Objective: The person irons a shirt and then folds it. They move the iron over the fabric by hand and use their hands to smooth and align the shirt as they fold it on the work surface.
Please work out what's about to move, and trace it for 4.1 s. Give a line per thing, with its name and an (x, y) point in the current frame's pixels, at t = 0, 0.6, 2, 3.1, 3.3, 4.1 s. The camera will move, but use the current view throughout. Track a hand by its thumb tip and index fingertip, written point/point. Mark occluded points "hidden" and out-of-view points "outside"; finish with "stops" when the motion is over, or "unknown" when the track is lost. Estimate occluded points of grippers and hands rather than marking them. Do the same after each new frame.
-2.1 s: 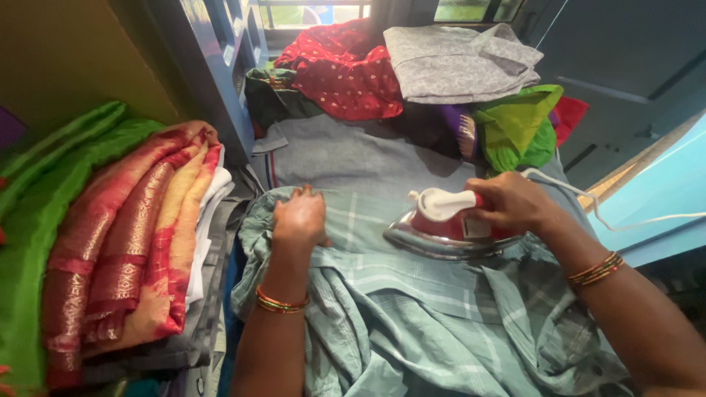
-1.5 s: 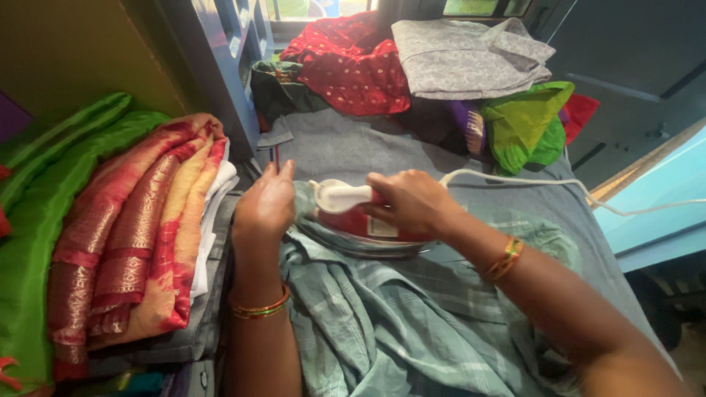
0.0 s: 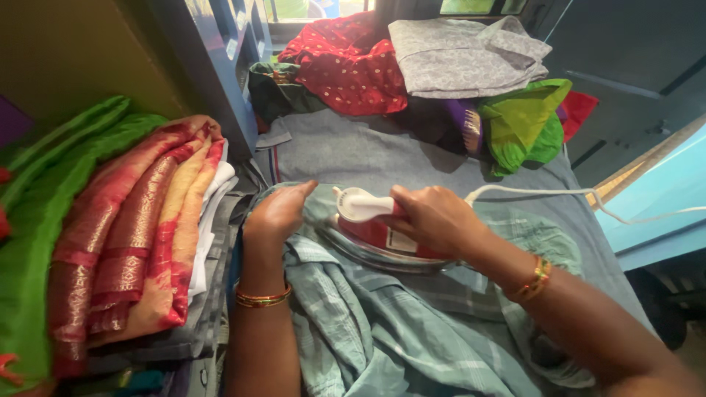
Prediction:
red and white electric iron: (388, 230) (373, 195) (326, 205) (331, 205) (333, 207) (389, 226)
left hand: (287, 206)/(313, 181) (287, 222)/(297, 165) (234, 152)/(241, 107) (239, 160)/(243, 118) (239, 161)/(245, 120) (239, 161)/(248, 124)
right hand: (383, 224)/(402, 206) (363, 178)/(386, 165) (312, 195)/(332, 178) (322, 189)/(345, 176) (323, 198)/(342, 180) (381, 213)/(397, 200)

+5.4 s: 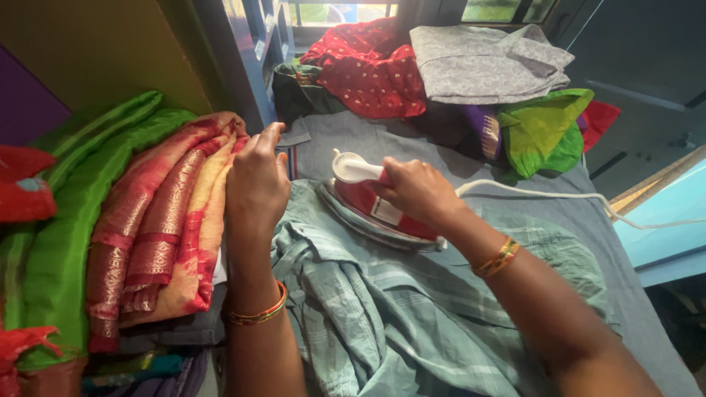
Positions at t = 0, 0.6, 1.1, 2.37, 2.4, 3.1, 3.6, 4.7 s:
red and white electric iron: (382, 206) (485, 218) (508, 236) (501, 243) (501, 243) (501, 208) (509, 212) (510, 230)
left hand: (281, 151)/(279, 123) (407, 219)/(384, 181) (404, 222)/(386, 183) (483, 336)/(477, 333) stops
right hand: (369, 187)/(388, 178) (484, 204)/(503, 192) (524, 227)/(526, 214) (511, 238)/(518, 223) (509, 238)/(517, 223) (516, 194)/(522, 180) (529, 199)/(522, 188) (542, 217)/(533, 209)

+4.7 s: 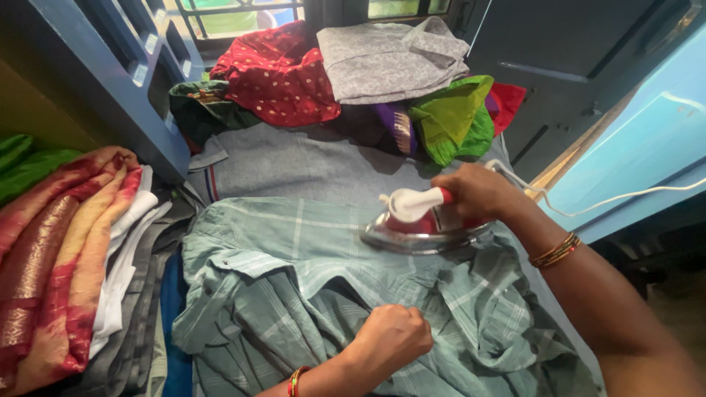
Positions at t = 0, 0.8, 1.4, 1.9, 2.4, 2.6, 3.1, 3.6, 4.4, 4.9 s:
red and white electric iron: (426, 222) (296, 210) (352, 224) (411, 203) (412, 183) (413, 197) (462, 234) (478, 226) (364, 225) (345, 219)
left hand: (408, 337)/(406, 335) (412, 349)/(413, 349) (415, 341)/(411, 339) (411, 338)/(408, 336) (409, 337)/(405, 335) (411, 337)/(407, 336) (354, 228)/(360, 225) (351, 199)/(350, 197) (279, 182)/(290, 168) (251, 171)/(249, 144)
right hand: (453, 204)/(444, 198) (299, 189)/(303, 183) (361, 208)/(363, 198) (425, 189)/(427, 178) (426, 166)/(418, 154) (431, 182)/(422, 170) (493, 222)/(476, 206) (503, 216)/(497, 202) (378, 209)/(383, 201) (353, 203)/(357, 196)

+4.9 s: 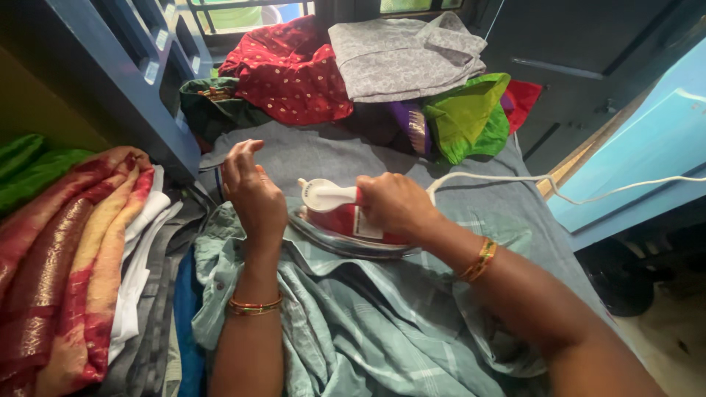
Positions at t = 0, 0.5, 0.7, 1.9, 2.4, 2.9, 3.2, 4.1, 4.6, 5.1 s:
red and white electric iron: (355, 219) (427, 209) (429, 189) (430, 179) (431, 154) (472, 143) (469, 146) (471, 154) stops
pale green plaid shirt: (373, 303) (373, 303) (373, 303) (354, 288) (351, 286) (347, 280) (344, 280) (404, 320) (323, 278) (297, 292)
left hand: (261, 170)/(259, 142) (278, 172)/(279, 145) (301, 175)/(310, 154) (416, 304)/(412, 277) (392, 290)/(388, 296) (362, 339)/(361, 335) (363, 335)/(362, 334) (376, 310)/(387, 306) (94, 99)/(111, 72) outside/(458, 367)
right hand: (363, 203)/(367, 197) (440, 190)/(445, 183) (444, 171)/(447, 163) (435, 162)/(443, 158) (457, 138)/(462, 132) (488, 131)/(479, 126) (489, 134)/(480, 129) (493, 211)/(493, 196) (512, 376)/(497, 318) (408, 347)/(387, 335)

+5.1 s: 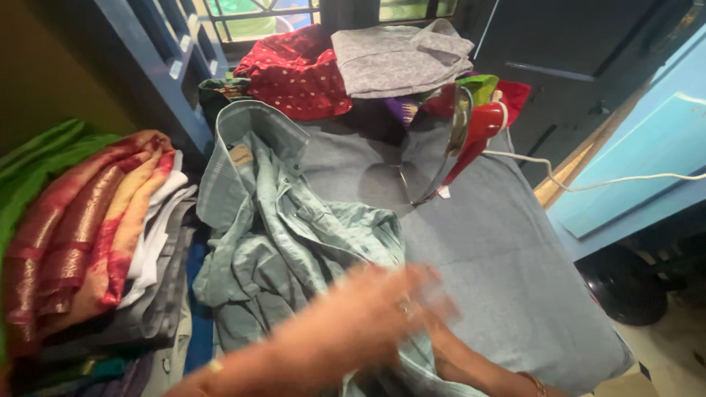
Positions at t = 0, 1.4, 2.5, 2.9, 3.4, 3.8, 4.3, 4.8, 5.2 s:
pale green plaid shirt: (298, 265) (272, 281) (310, 251) (301, 246) (289, 248) (284, 249) (300, 270) (299, 242) (305, 250)
left hand: (384, 345)/(428, 313) (227, 340)/(245, 297) (277, 190)/(275, 197) (260, 181)/(258, 181) (372, 330)/(363, 308) (305, 342)/(293, 339) (337, 219)/(344, 207) (308, 186)/(300, 184) (321, 202)/(311, 195)
right hand: (398, 318)/(379, 309) (507, 262)/(501, 243) (562, 220)/(572, 209) (541, 224)/(543, 220) (508, 233)/(534, 232) (555, 205)/(552, 204) (575, 207)/(562, 211) (584, 206)/(576, 204) (552, 224)/(571, 215)

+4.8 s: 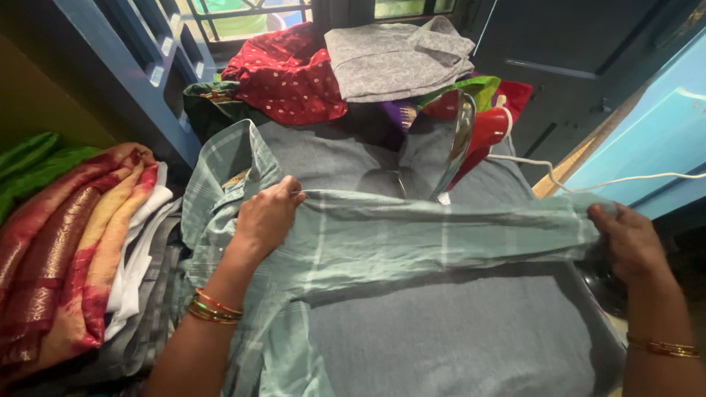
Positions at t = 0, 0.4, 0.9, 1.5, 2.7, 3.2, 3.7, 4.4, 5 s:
pale green plaid shirt: (296, 254) (302, 261) (304, 260) (300, 258) (297, 268) (297, 248) (305, 247) (300, 258) (294, 254)
left hand: (303, 195)/(294, 193) (317, 210)/(307, 203) (317, 205)/(312, 202) (400, 281)/(400, 280) (301, 214)/(296, 208) (327, 168)/(321, 161) (322, 169)/(321, 168) (302, 215)/(305, 210) (262, 200)/(273, 185)
right hand: (592, 208)/(584, 205) (558, 226)/(578, 216) (502, 211)/(496, 203) (454, 219)/(459, 214) (336, 355)/(325, 312) (264, 384)/(240, 357) outside/(293, 395) (426, 285)/(415, 266) (480, 244)/(485, 216)

